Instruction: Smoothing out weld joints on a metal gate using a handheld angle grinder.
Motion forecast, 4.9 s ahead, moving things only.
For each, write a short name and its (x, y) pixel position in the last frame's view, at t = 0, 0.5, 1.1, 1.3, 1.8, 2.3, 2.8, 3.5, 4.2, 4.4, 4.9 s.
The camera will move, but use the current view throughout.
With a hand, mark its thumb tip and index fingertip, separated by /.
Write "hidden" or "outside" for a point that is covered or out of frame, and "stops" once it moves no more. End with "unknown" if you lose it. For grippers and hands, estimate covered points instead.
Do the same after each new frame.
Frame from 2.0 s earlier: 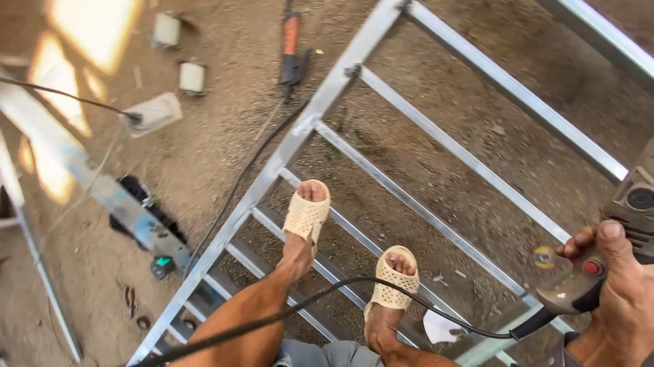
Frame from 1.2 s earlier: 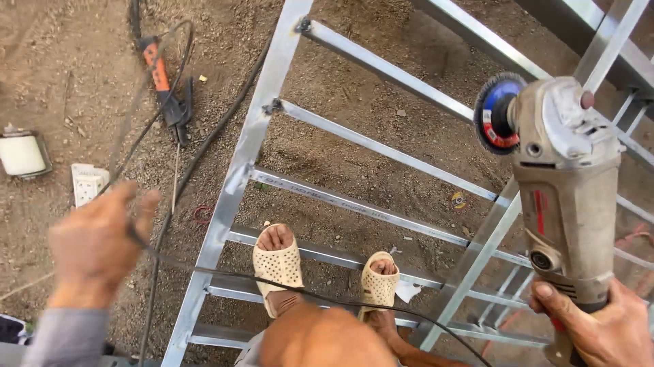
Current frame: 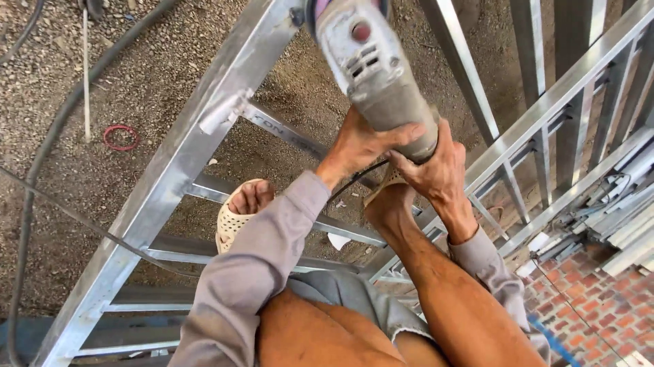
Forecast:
grey angle grinder: (380, 80) (383, 75) (378, 74) (410, 52) (399, 67) (397, 69) (399, 67) (407, 62) (398, 74) (398, 66) (402, 65)
left hand: (421, 136)/(402, 93) (433, 127)/(408, 93) (433, 118)/(408, 75) (445, 103)/(422, 69) (436, 123)/(419, 85) (435, 119)/(421, 82) stops
right hand: (388, 149)/(425, 126) (387, 148)/(426, 128) (383, 142)/(427, 119) (393, 133)/(437, 115) (395, 139)/(438, 122) (399, 139)/(441, 126) (398, 137)/(441, 124) (400, 139)/(443, 124) (397, 141)/(443, 127) stops

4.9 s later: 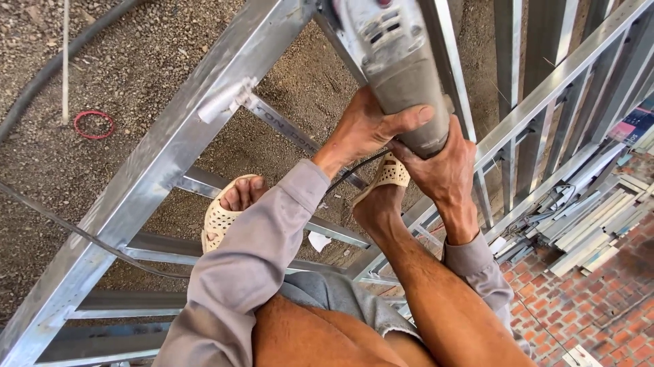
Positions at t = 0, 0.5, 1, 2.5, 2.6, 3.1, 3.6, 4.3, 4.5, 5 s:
grey angle grinder: (399, 65) (402, 64) (398, 62) (394, 78) (397, 67) (389, 72) (435, 41) outside outside outside
left hand: (433, 121)/(419, 85) (436, 122)/(423, 84) (437, 122)/(424, 83) (430, 130)/(421, 88) (434, 127)/(424, 87) (435, 123)/(422, 84) (471, 100)/(453, 72) (503, 18)/(490, 2) (493, 32)/(480, 3) (509, 26)/(491, 9)
right hand: (387, 140)/(431, 127) (387, 137)/(434, 124) (391, 139)/(440, 123) (387, 141)/(437, 125) (392, 141)/(441, 125) (389, 140)/(437, 123) (413, 126)/(457, 116) (441, 64)/(493, 38) (438, 75)/(488, 39) (446, 67)/(492, 46)

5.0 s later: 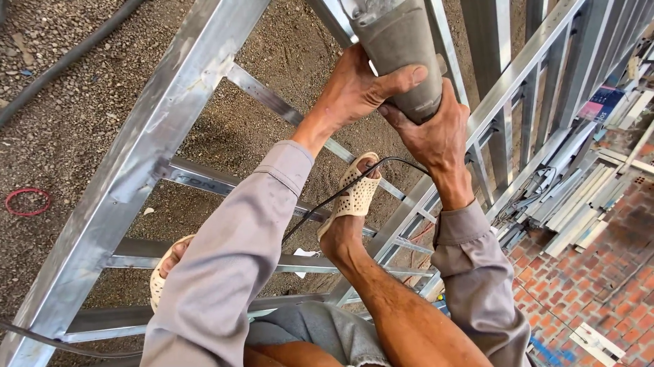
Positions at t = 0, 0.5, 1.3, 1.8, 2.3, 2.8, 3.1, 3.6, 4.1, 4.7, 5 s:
left hand: (420, 78)/(412, 51) (419, 77)/(415, 47) (419, 78)/(418, 50) (419, 77)/(420, 46) (419, 75)/(422, 45) (419, 77)/(421, 51) (418, 80)/(422, 50) (417, 81)/(422, 50) (417, 84)/(418, 48) (418, 81)/(423, 48) (419, 77)/(425, 41)

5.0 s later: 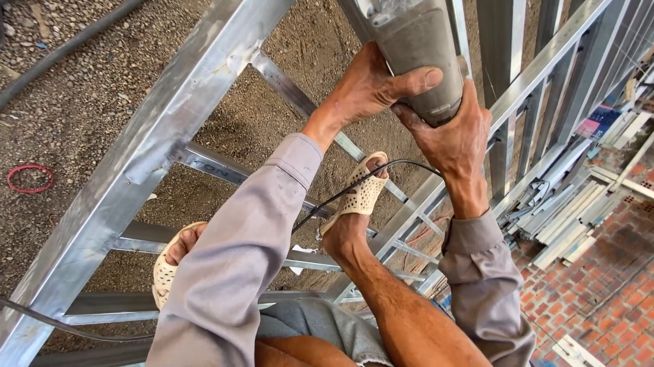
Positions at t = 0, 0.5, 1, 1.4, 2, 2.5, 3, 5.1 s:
grey angle grinder: (417, 45) (420, 43) (422, 47) (424, 48) (412, 54) (409, 55) (404, 58) outside
left hand: (436, 80)/(440, 46) (438, 75)/(441, 45) (440, 87)/(443, 59) (442, 79)/(443, 69) (428, 80)/(430, 79) (426, 81)/(431, 76) (425, 84)/(430, 78) outside
right hand: (395, 106)/(446, 81) (396, 105)/(457, 70) (398, 117)/(441, 105) (397, 119)/(442, 110) (385, 125)/(433, 120) (382, 128)/(428, 128) (382, 131)/(432, 125) unknown

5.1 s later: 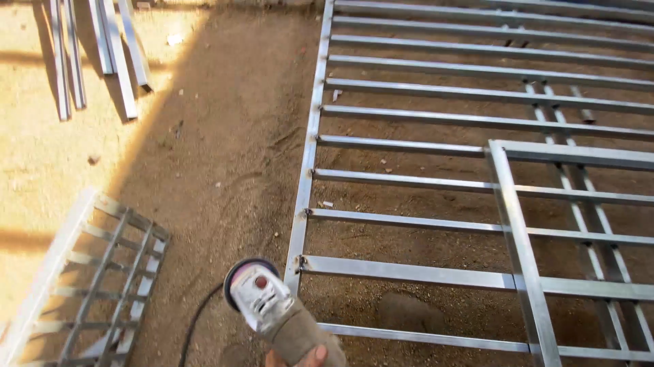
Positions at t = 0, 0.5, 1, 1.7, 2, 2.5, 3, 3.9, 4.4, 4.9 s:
grey angle grinder: (281, 321) (351, 279) (352, 293) (333, 293) (330, 296) (323, 305) (333, 300) stops
left hand: (327, 345)/(317, 333) (364, 274)/(360, 269) (368, 296)/(357, 289) (331, 312)/(342, 288) (327, 313)/(344, 295) (324, 315)/(335, 298) (332, 317)/(342, 297) stops

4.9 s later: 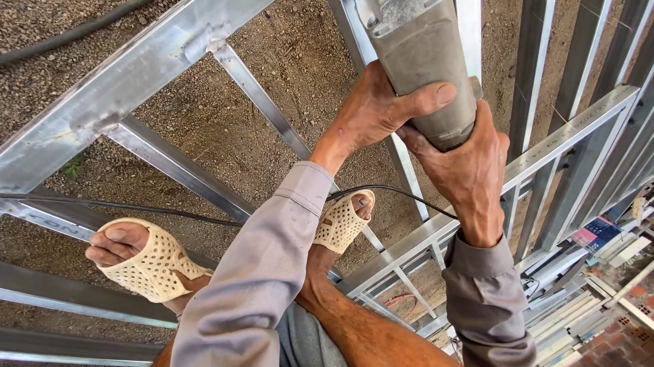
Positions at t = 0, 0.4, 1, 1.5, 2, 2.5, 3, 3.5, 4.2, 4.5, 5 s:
grey angle grinder: (422, 56) (423, 53) (423, 50) (423, 53) (423, 51) (426, 52) (422, 53) (422, 55) (432, 48) (436, 48) (429, 51)
left hand: (448, 94)/(448, 71) (449, 93)/(448, 64) (449, 92)/(452, 68) (447, 94)/(451, 69) (446, 95)/(451, 68) (447, 93)/(452, 70) (447, 95)/(452, 68) (446, 97)/(454, 69) (451, 89)/(463, 76) (451, 91)/(462, 70) (450, 95)/(457, 63)
right hand: (403, 127)/(464, 93) (404, 124)/(460, 106) (404, 125)/(459, 112) (404, 127)/(460, 117) (402, 130)/(458, 111) (403, 129)/(461, 109) (407, 127)/(469, 114) (408, 129)/(469, 118) (410, 124)/(473, 99) (411, 121)/(473, 101) (412, 126)/(471, 105)

